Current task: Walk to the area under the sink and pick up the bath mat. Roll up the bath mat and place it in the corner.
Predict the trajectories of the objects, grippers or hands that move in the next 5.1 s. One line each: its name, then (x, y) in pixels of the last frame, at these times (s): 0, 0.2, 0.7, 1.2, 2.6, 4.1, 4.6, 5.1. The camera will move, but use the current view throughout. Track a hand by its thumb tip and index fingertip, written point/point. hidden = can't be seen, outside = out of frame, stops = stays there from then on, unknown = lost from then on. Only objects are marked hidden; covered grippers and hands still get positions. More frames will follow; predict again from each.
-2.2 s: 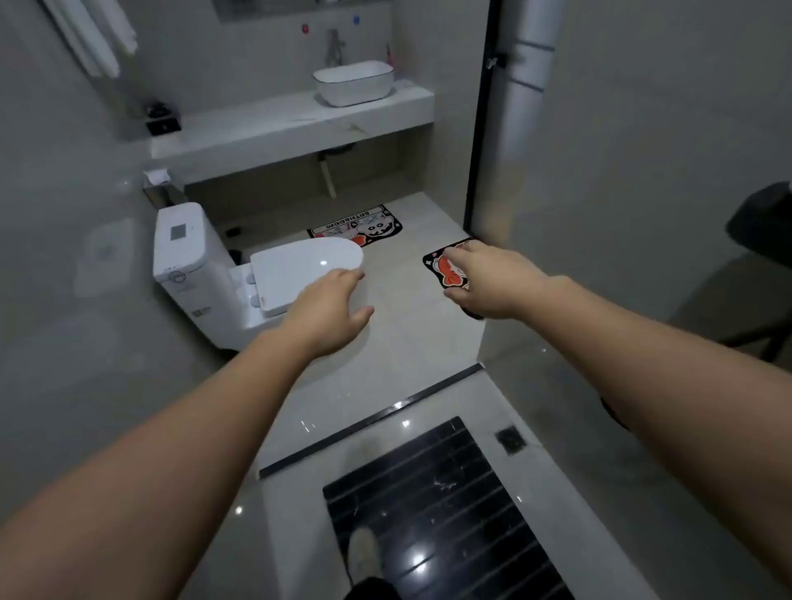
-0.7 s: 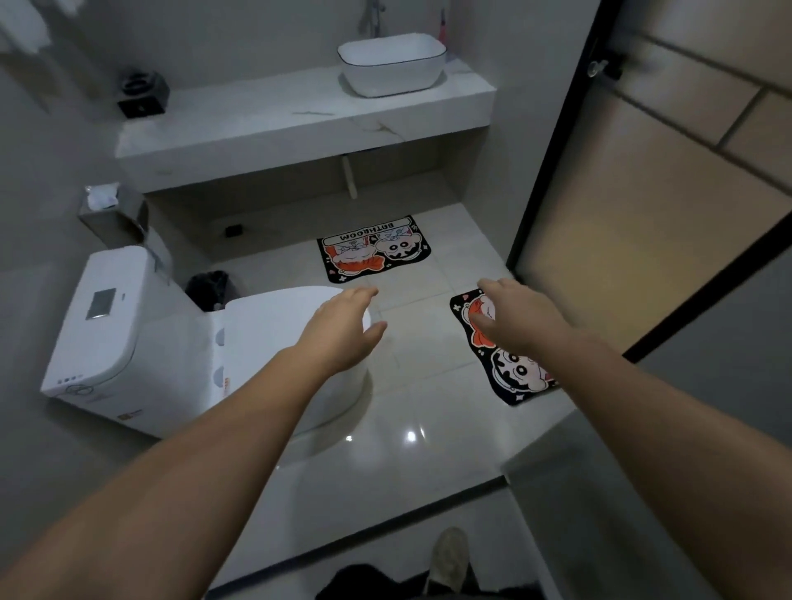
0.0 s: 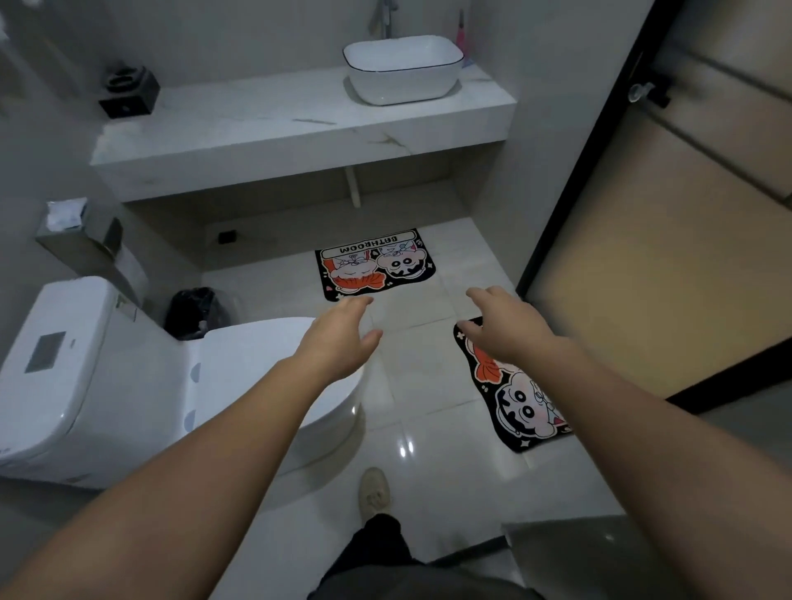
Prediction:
left hand: (380, 325)/(369, 289) (371, 282)/(362, 250) (359, 227)/(354, 205) (385, 180)/(377, 165) (353, 155)/(350, 151) (383, 246)/(389, 234) (380, 240)/(388, 229) (384, 230)/(386, 216)
right hand: (460, 318)/(470, 290) (442, 273)/(452, 250) (427, 214)/(436, 198) (443, 168)/(444, 157) (397, 148)/(399, 148) (417, 254)/(419, 251) (415, 247)/(418, 240) (403, 230)/(401, 228)

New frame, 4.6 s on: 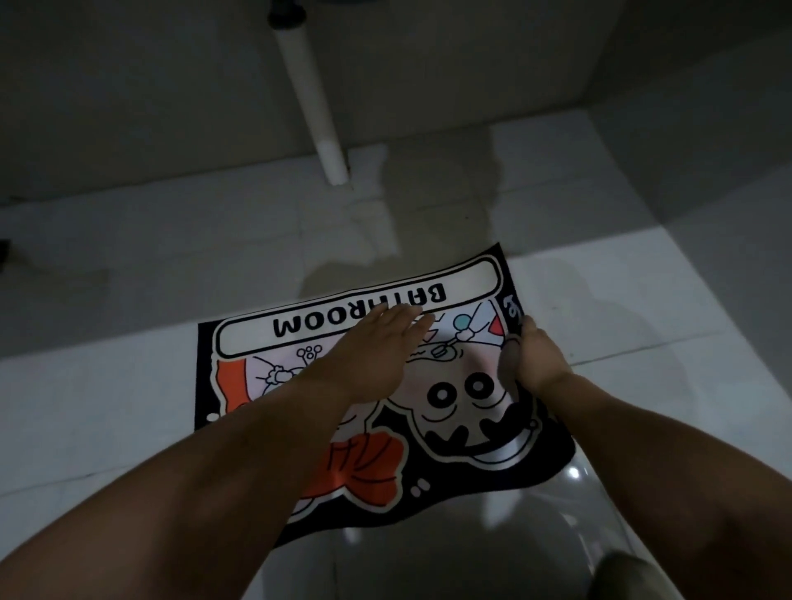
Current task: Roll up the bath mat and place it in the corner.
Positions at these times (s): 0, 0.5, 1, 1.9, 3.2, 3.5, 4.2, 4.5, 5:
black cartoon bath mat: (381, 398) (385, 399) (390, 368) (369, 302) (380, 308) (379, 314) (390, 306) (393, 304) (398, 305)
left hand: (398, 347)/(428, 303) (413, 317)/(424, 254) (358, 245)/(373, 235) (318, 178)/(346, 172) (342, 222)/(337, 211) (356, 229)/(363, 209) (314, 194)/(355, 162) (355, 186)/(353, 172) (348, 208)/(356, 159)
right hand: (518, 355)/(528, 323) (492, 313)/(479, 295) (454, 238)/(397, 195) (478, 177)/(399, 124) (481, 196)/(404, 163) (462, 210)/(392, 195) (443, 191)/(412, 126) (468, 190)/(431, 154) (437, 216)/(430, 185)

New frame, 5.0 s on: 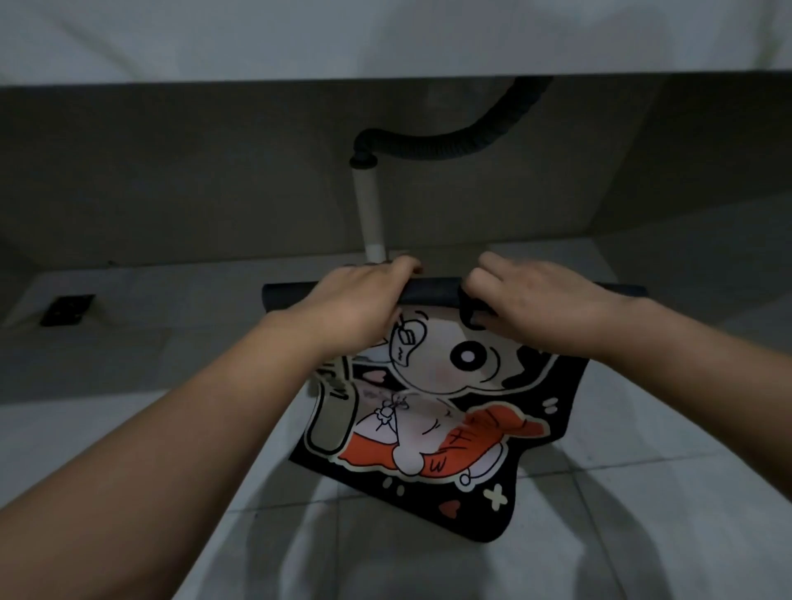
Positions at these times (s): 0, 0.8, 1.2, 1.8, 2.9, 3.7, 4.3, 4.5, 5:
black cartoon bath mat: (433, 384) (429, 379) (434, 379) (426, 376) (419, 378) (418, 355) (415, 358) stops
left hand: (406, 302)/(418, 268) (375, 318)/(406, 299) (391, 314)/(402, 299) (405, 333)/(411, 311) (395, 375)/(397, 349) (390, 346)/(395, 329) (388, 352)/(391, 333) (394, 346)/(400, 329) (389, 363)/(390, 343)
right hand: (476, 315)/(472, 292) (471, 305)/(440, 275) (455, 336)/(457, 319) (456, 351)/(455, 328) (451, 338)/(444, 324) (444, 349)/(441, 327) (446, 354)/(438, 326) (453, 380)/(450, 350) (454, 362)/(445, 334)

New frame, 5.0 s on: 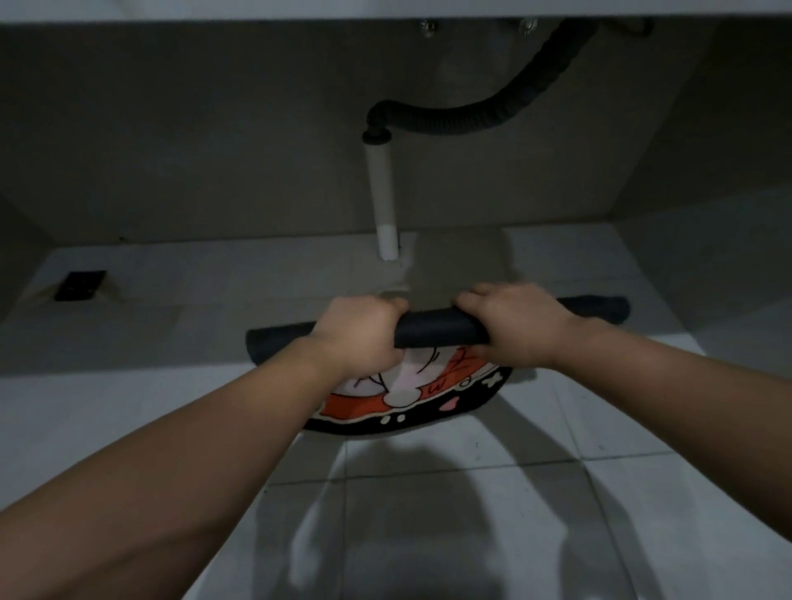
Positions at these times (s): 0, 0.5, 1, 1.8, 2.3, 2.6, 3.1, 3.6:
black cartoon bath mat: (431, 344) (440, 335) (445, 333) (438, 333) (434, 333) (438, 337) (434, 331) (462, 334)
left hand: (400, 344)/(402, 324) (413, 358)/(414, 321) (419, 349)/(417, 310) (420, 369)/(417, 333) (409, 344)/(415, 311) (422, 367)/(418, 334) (423, 348)/(424, 312) (456, 348)/(467, 319)
right hand: (468, 345)/(459, 316) (475, 326)/(477, 306) (473, 337)/(476, 316) (469, 343)/(473, 312) (466, 355)/(471, 328) (471, 346)/(471, 319) (481, 363)/(478, 334) (527, 379)/(519, 349)

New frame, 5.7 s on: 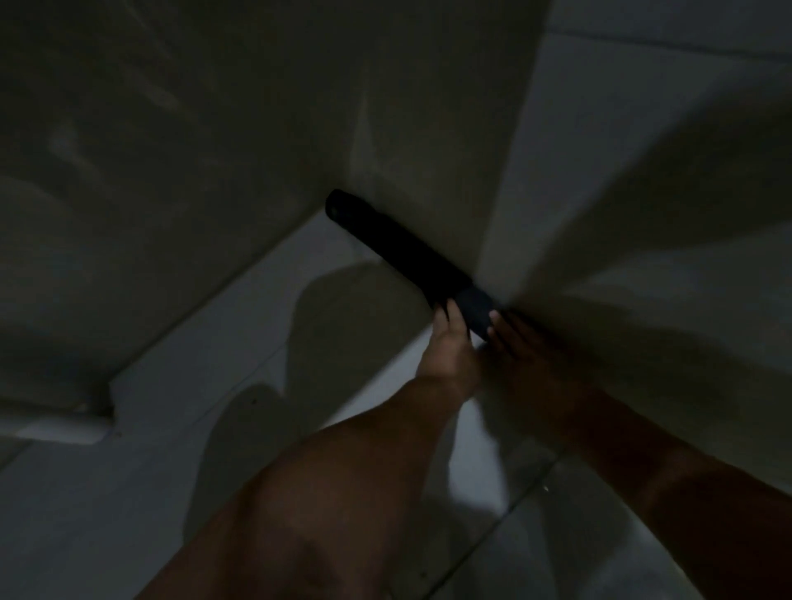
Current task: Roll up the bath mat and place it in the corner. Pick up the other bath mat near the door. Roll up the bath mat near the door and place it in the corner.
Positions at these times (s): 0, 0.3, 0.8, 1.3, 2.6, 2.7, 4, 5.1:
left hand: (484, 339)/(451, 301) (479, 381)/(478, 315) (577, 458)/(596, 410) unknown
right hand: (502, 344)/(497, 319) (525, 374)/(505, 337) (725, 522)/(694, 437) unknown

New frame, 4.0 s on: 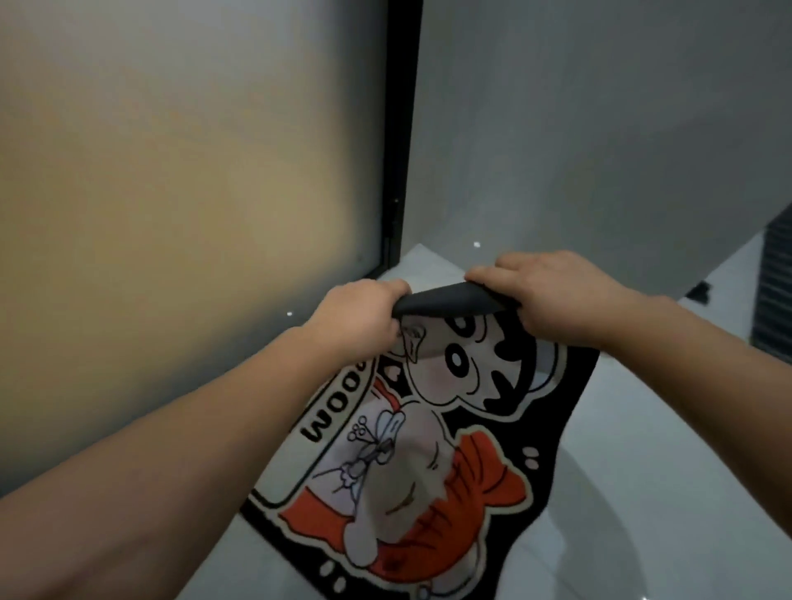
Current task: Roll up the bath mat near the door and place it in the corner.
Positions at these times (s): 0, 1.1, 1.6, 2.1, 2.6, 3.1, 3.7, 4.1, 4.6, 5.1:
black cartoon bath mat: (421, 427) (351, 390) (358, 397) (368, 376) (378, 373) (371, 383) (378, 365) (377, 375) (381, 365) (390, 360)
left hand: (390, 315)/(404, 301) (368, 230)/(392, 232) (398, 246)/(383, 225) (372, 216)/(401, 170) (368, 228)/(372, 215) (402, 241)/(397, 213) (342, 264)/(355, 249) (386, 252)/(374, 250) (341, 290)/(357, 272) (353, 280)/(371, 263)
right hand: (509, 299)/(460, 268) (433, 217)/(432, 223) (453, 207)/(430, 196) (477, 218)/(407, 155) (453, 236)/(415, 202) (481, 235)/(426, 192) (457, 255)/(456, 236) (428, 265)/(396, 199) (449, 266)/(431, 249) (460, 270)/(442, 247)

